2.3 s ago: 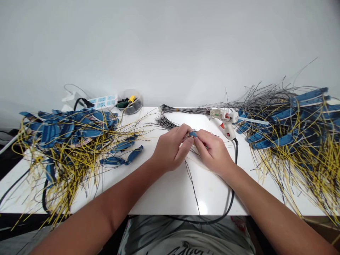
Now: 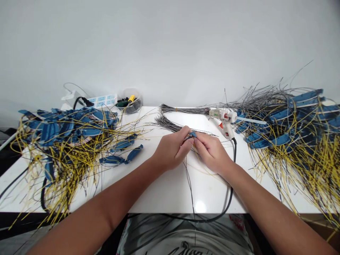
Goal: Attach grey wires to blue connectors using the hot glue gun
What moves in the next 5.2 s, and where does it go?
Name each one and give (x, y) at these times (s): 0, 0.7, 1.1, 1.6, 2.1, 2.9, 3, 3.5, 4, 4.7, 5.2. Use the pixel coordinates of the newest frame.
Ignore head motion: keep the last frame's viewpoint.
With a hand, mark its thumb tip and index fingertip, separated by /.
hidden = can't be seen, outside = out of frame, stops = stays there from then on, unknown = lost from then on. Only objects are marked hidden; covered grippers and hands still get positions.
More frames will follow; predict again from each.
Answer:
blue connector with wires: (192, 134) (192, 134) (187, 137) (186, 138) (185, 139) (187, 139) (187, 139) (173, 128) (176, 129) (178, 130) (179, 129)
left hand: (194, 140)/(190, 143) (193, 137)/(189, 144) (187, 131)/(184, 145) (185, 131)/(182, 146) (185, 131)/(182, 147) (191, 131)/(186, 145) (191, 131)/(187, 146) (176, 119)/(181, 130) (179, 120)/(184, 132) stops
right hand: (194, 140)/(199, 150) (193, 141)/(198, 150) (193, 139)/(199, 149) (190, 141)/(199, 149) (191, 141)/(199, 150) (193, 139)/(199, 150) (193, 139)/(199, 150) (192, 139)/(195, 142) (194, 149)/(195, 153) (262, 125)/(261, 126) (226, 132)/(230, 143)

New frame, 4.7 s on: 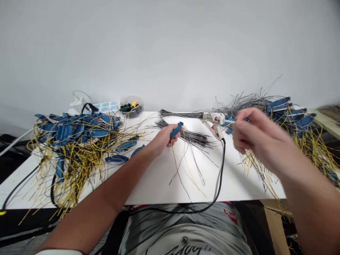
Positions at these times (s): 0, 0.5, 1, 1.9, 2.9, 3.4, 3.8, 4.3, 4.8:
white hot glue gun: (216, 120) (216, 120) (218, 116) (201, 132) stops
right hand: (238, 122)/(238, 124) (217, 132)/(221, 142) (215, 123)/(220, 130) (201, 136)/(198, 147) (200, 137)/(199, 148) (199, 138)/(200, 149) (199, 140)/(199, 147) (198, 142)/(196, 144) (198, 143)/(199, 146)

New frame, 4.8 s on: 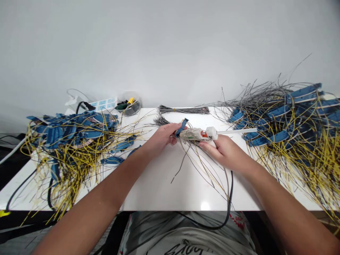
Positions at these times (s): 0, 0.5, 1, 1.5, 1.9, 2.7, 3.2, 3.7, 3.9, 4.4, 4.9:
white hot glue gun: (201, 135) (201, 136) (202, 135) (236, 112) (227, 119) stops
single grey wire: hidden hidden hidden hidden hidden hidden (238, 169) (210, 155) (209, 155) (203, 143) (199, 149)
right hand: (200, 144)/(201, 147) (200, 144)/(205, 150) (201, 144)/(202, 144) (229, 118)/(224, 120) (220, 126)/(224, 126) (191, 145)/(195, 147) (236, 122)/(233, 132) (192, 129)/(196, 138) (192, 130)/(194, 142) (200, 125)/(203, 136) (201, 130)/(197, 136)

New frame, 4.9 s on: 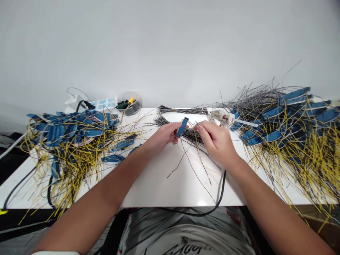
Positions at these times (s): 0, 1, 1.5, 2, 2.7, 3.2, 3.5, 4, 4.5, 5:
blue connector with wires: (182, 127) (184, 124) (187, 127) (189, 128) (190, 129) (190, 127) (190, 126) (193, 125) stops
single grey wire: (198, 147) (203, 163) (209, 166) (211, 166) (213, 167) hidden hidden hidden hidden hidden
left hand: (183, 122)/(188, 129) (184, 123)/(190, 122) (187, 127)/(193, 125) (189, 130)/(194, 127) (190, 131)/(195, 129) (190, 129)/(196, 128) (190, 131)/(192, 124) (190, 132)/(189, 128) (192, 137)/(189, 127) (192, 136)/(190, 127)
right hand: (200, 128)/(196, 134) (190, 138)/(195, 145) (193, 139)/(195, 147) (193, 140)/(199, 147) (192, 139)/(199, 147) (191, 135)/(194, 141) (191, 135)/(195, 142) (191, 133)/(193, 139) (191, 133)/(191, 137) (192, 134)/(191, 136)

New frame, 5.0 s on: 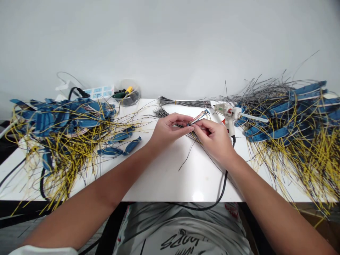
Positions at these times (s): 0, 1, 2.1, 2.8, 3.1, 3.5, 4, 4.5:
left hand: (195, 130)/(193, 120) (195, 129)/(194, 122) (193, 125)/(192, 117) stops
right hand: (195, 128)/(193, 130) (195, 127)/(192, 129) (196, 126)/(196, 133) (195, 128)/(193, 127) (196, 127)/(194, 127) (196, 124)/(198, 132) (197, 122)/(200, 135) (195, 124)/(197, 135)

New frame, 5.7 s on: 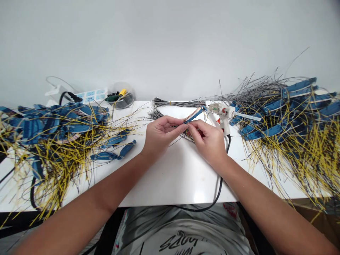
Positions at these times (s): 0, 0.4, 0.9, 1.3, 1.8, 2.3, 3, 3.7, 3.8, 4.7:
blue connector with wires: (194, 115) (195, 116) (196, 117) (196, 117) (191, 116) (188, 122) (187, 118) (186, 116) stops
left hand: (189, 129)/(183, 123) (190, 130)/(185, 123) (189, 128)/(186, 123) (188, 129)/(184, 124) (185, 123)/(183, 120) (184, 124)/(188, 125) (183, 121)/(187, 124) (183, 120)/(185, 121) (183, 120)/(185, 121) (183, 120)/(190, 123)
right hand: (190, 127)/(187, 130) (191, 128)/(187, 130) (191, 128)/(187, 131) (190, 128)/(188, 132) (188, 130)/(189, 133) (187, 136)/(187, 138) (189, 130)/(185, 129) (189, 130)/(185, 129) (189, 130)/(184, 128) (188, 131)/(188, 130)

